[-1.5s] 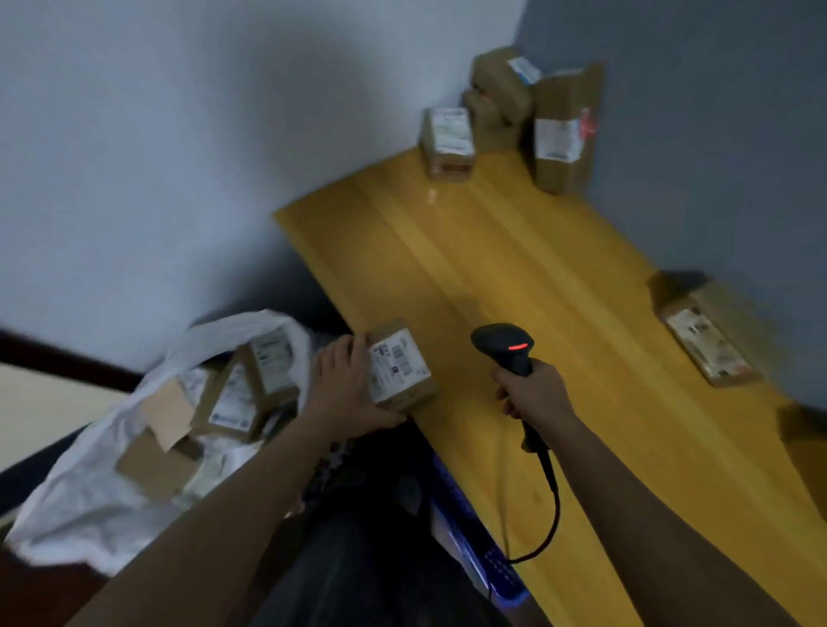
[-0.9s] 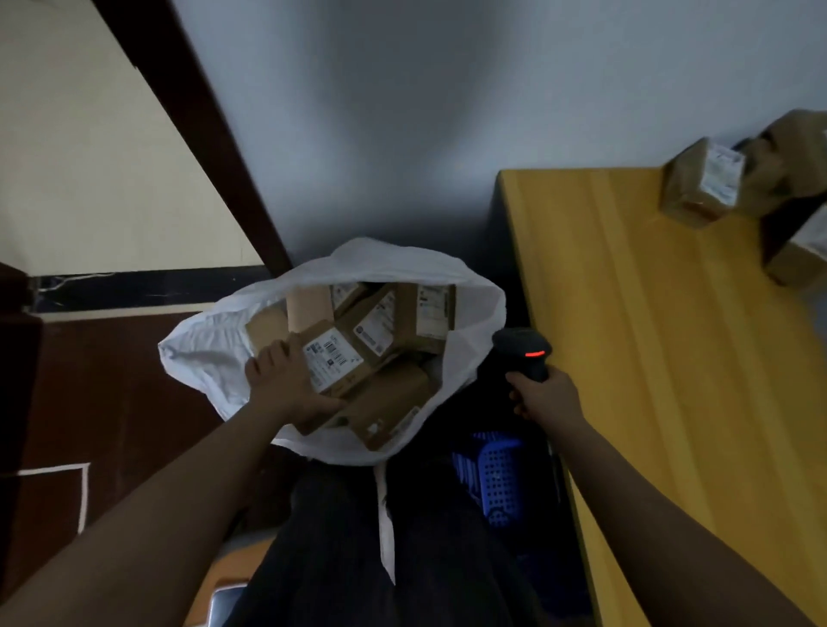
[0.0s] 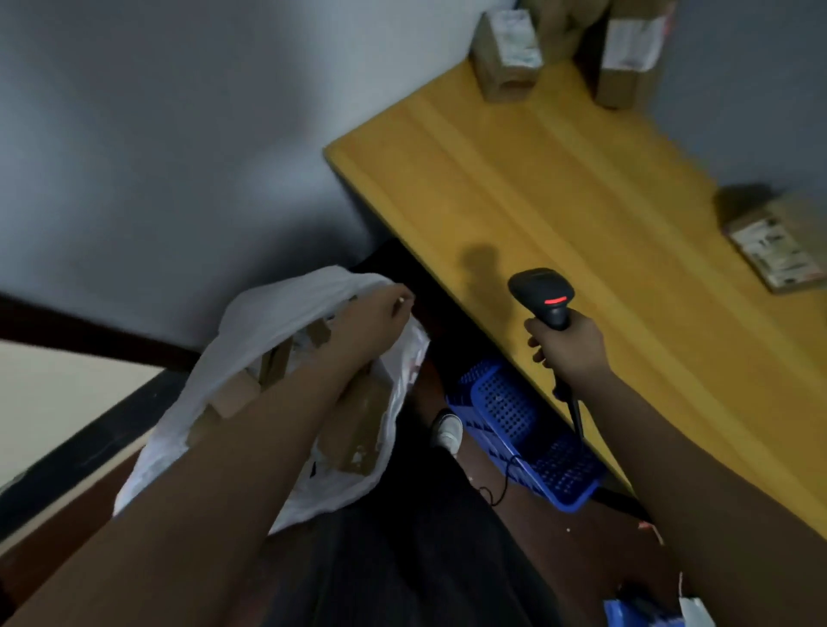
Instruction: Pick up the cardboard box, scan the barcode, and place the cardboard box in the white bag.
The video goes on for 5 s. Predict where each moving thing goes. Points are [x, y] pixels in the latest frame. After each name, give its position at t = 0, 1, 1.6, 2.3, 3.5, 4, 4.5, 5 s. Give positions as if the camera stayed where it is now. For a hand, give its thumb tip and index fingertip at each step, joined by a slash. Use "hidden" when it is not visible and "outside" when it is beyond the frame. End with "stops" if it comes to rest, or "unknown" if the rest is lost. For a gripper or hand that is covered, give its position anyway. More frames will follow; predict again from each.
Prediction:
black corded barcode scanner: [548, 308] [631, 145] [685, 219] [692, 260] [578, 316] [444, 331] [412, 361] [436, 390]
large white woven bag: [284, 394] [284, 394] [284, 394] [284, 394] [284, 394] [284, 394] [281, 466] [283, 519]
small cardboard box marked 2-3: [507, 54] [514, 45] [596, 204] [607, 219] [450, 316] [312, 406] [335, 380] [293, 402]
left hand: [409, 297]/[411, 301] [539, 84]/[521, 28] [583, 249]/[601, 197] [565, 238]/[578, 210] [475, 358]/[394, 295] [338, 431]/[260, 394] [351, 399]/[289, 359] [312, 410]/[264, 385]
right hand: [530, 325]/[533, 333] [613, 156]/[615, 160] [665, 230]/[665, 237] [681, 279]/[680, 289] [566, 339]/[570, 347] [429, 354]/[441, 362] [381, 387]/[408, 364] [415, 415]/[429, 389]

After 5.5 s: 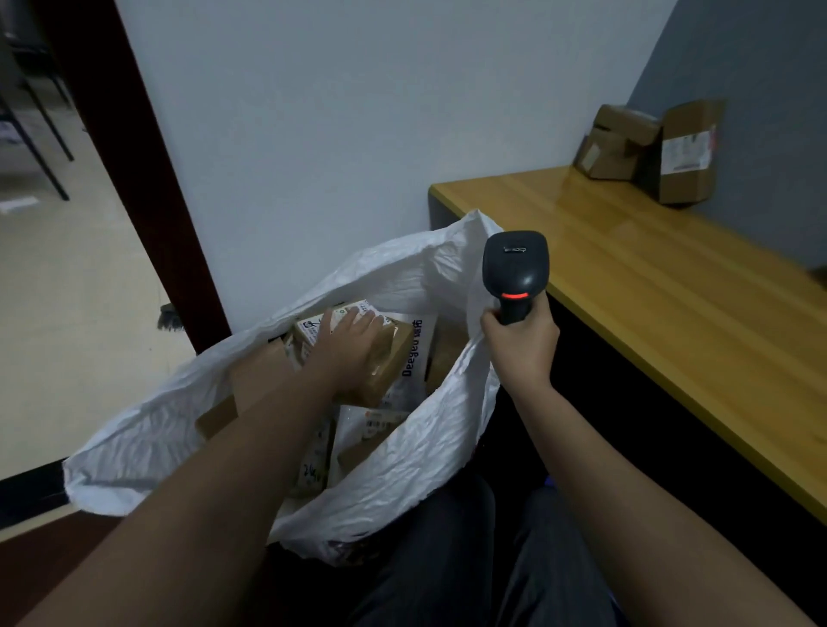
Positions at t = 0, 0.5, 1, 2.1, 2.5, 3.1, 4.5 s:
black corded barcode scanner: [516, 278] [538, 291] [677, 279] outside outside outside outside
large white woven bag: [317, 394] [316, 398] [354, 347] stops
cardboard box marked 7936: outside outside outside outside outside outside [658, 207]
left hand: [381, 360]/[379, 317] [418, 329]/[421, 333] [597, 257]/[594, 263] outside outside outside/[804, 259] [749, 139]/[628, 181]
right hand: [488, 313]/[502, 295] [502, 318]/[525, 301] [647, 313]/[658, 305] outside outside outside outside

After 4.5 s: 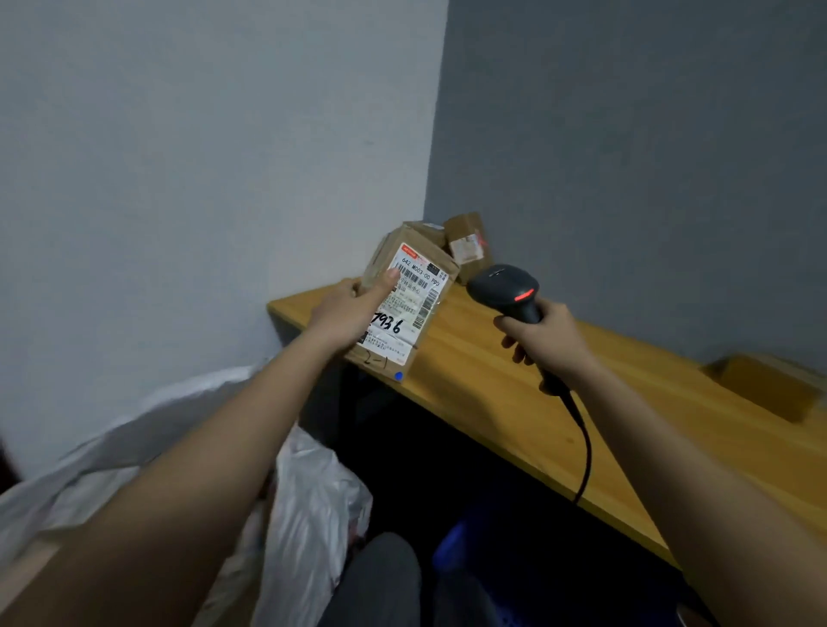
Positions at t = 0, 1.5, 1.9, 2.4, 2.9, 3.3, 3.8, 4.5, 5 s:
black corded barcode scanner: [514, 301] [436, 294] [494, 255] [505, 269] [510, 260] [537, 264] [549, 313] [541, 349] [543, 347]
long cardboard box with red tape: [468, 246] [468, 246] [468, 246] [463, 246] [465, 255] [474, 263] [485, 312] [499, 335] [500, 335]
left hand: [399, 262]/[372, 287] [356, 294]/[347, 302] [439, 254]/[429, 257] [483, 264]/[444, 261] [482, 276]/[452, 272] [482, 299]/[446, 274] [477, 347]/[452, 299] [464, 350]/[478, 298] [466, 348]/[483, 294]
right hand: [498, 320]/[504, 314] [429, 310]/[432, 309] [486, 263]/[489, 268] [499, 278]/[502, 282] [506, 271]/[508, 274] [528, 279]/[535, 279] [537, 325]/[540, 327] [541, 370]/[562, 362] [539, 368]/[563, 357]

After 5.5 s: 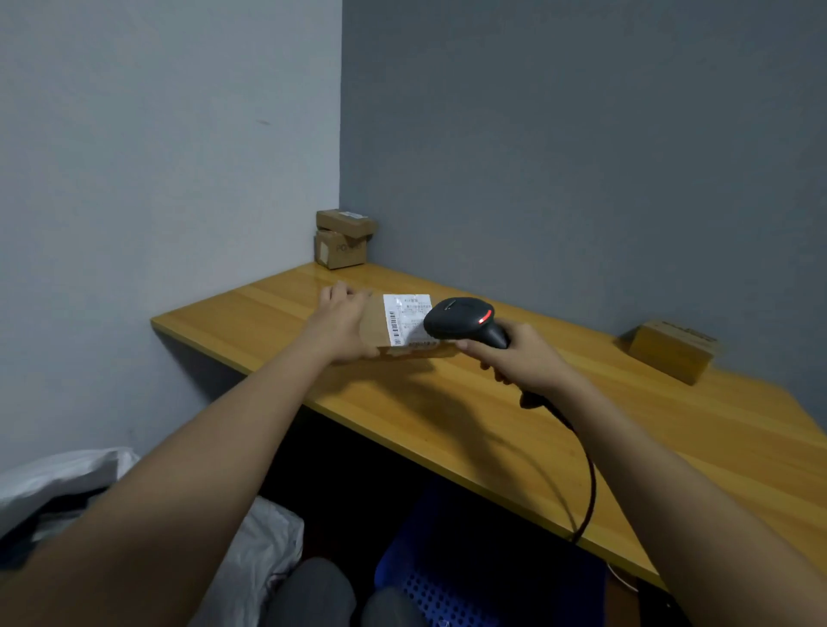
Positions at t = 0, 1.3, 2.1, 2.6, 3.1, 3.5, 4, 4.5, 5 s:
black corded barcode scanner: [470, 324] [123, 439] [215, 360] [220, 353] [248, 267] [293, 305] [283, 307] [259, 300] [226, 228]
large white woven bag: [136, 537] [136, 537] outside outside outside outside outside outside [66, 451]
long cardboard box with red tape: [406, 321] outside [23, 467] [44, 544] [157, 424] [180, 472] [134, 509] stops
left hand: [380, 352]/[370, 287] outside [5, 539]/outside outside [135, 506]/[84, 450] [154, 519]/[155, 481] [79, 513]/[97, 484] outside outside
right hand: [457, 341]/[466, 336] [60, 527]/[135, 447] [199, 407]/[218, 374] [209, 404]/[225, 367] [257, 324]/[250, 279] [280, 349]/[293, 312] [273, 352]/[286, 319] [248, 343]/[259, 310] [218, 271]/[222, 246]

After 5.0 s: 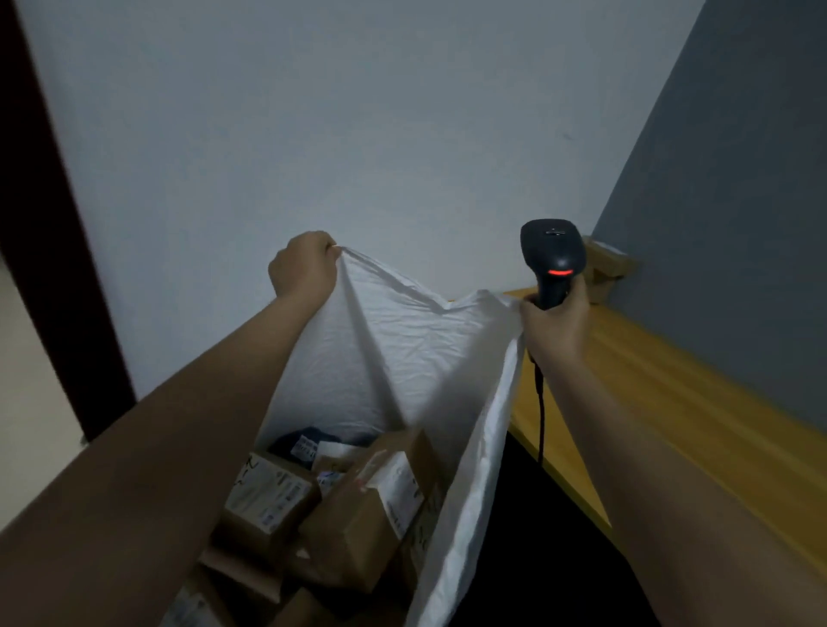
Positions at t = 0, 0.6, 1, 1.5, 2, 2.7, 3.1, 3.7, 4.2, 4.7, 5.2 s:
black corded barcode scanner: [553, 261] [535, 291] [575, 306] outside outside outside outside outside outside outside outside
large white woven bag: [368, 446] [352, 469] [343, 501] [454, 511] stops
left hand: [330, 241]/[328, 251] [333, 297]/[334, 293] [381, 321]/[376, 294] [625, 343]/[616, 315] outside outside outside outside outside/[801, 494] outside/[826, 522] outside/[779, 485]
right hand: [525, 304]/[541, 279] [517, 329]/[530, 311] [552, 341]/[569, 327] [815, 421]/[826, 409] outside outside outside outside outside outside outside

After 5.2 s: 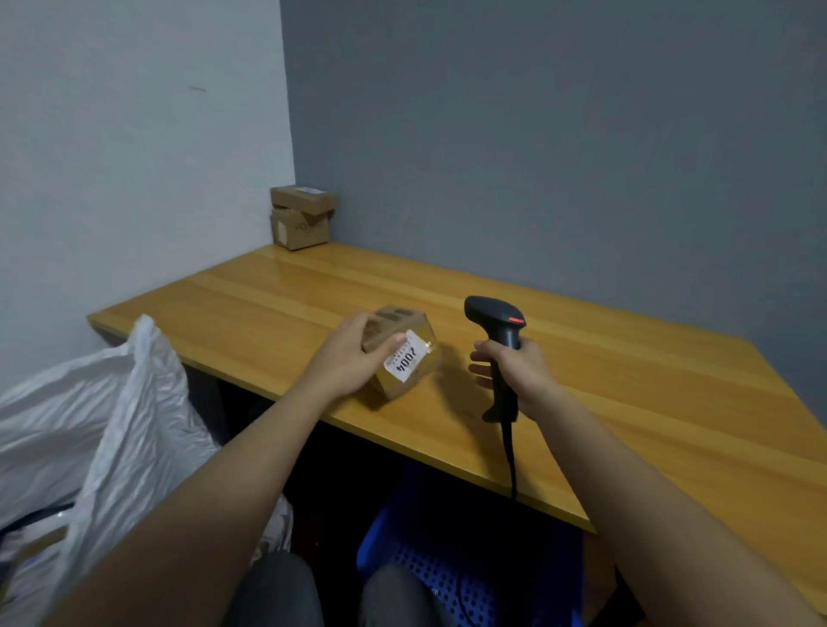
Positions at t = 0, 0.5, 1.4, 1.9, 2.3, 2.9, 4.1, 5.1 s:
black corded barcode scanner: [500, 331] [452, 323] [486, 320] [449, 334] [445, 332] [327, 299] [188, 308] [341, 201]
cardboard box with black print and 2004 sticker: [399, 349] [360, 343] [411, 334] [394, 321] [386, 321] [189, 301] outside hidden
left hand: [404, 329]/[384, 317] [309, 315]/[322, 277] [390, 286]/[387, 293] [389, 277]/[371, 271] [383, 273]/[364, 267] [164, 238]/[154, 233] [36, 356]/[50, 345] [296, 216]/[281, 204]
right hand: [475, 345]/[483, 344] [427, 340]/[437, 337] [457, 337]/[460, 340] [446, 362]/[449, 350] [440, 362]/[443, 347] [310, 329]/[322, 328] [178, 336]/[187, 334] [335, 215]/[337, 213]

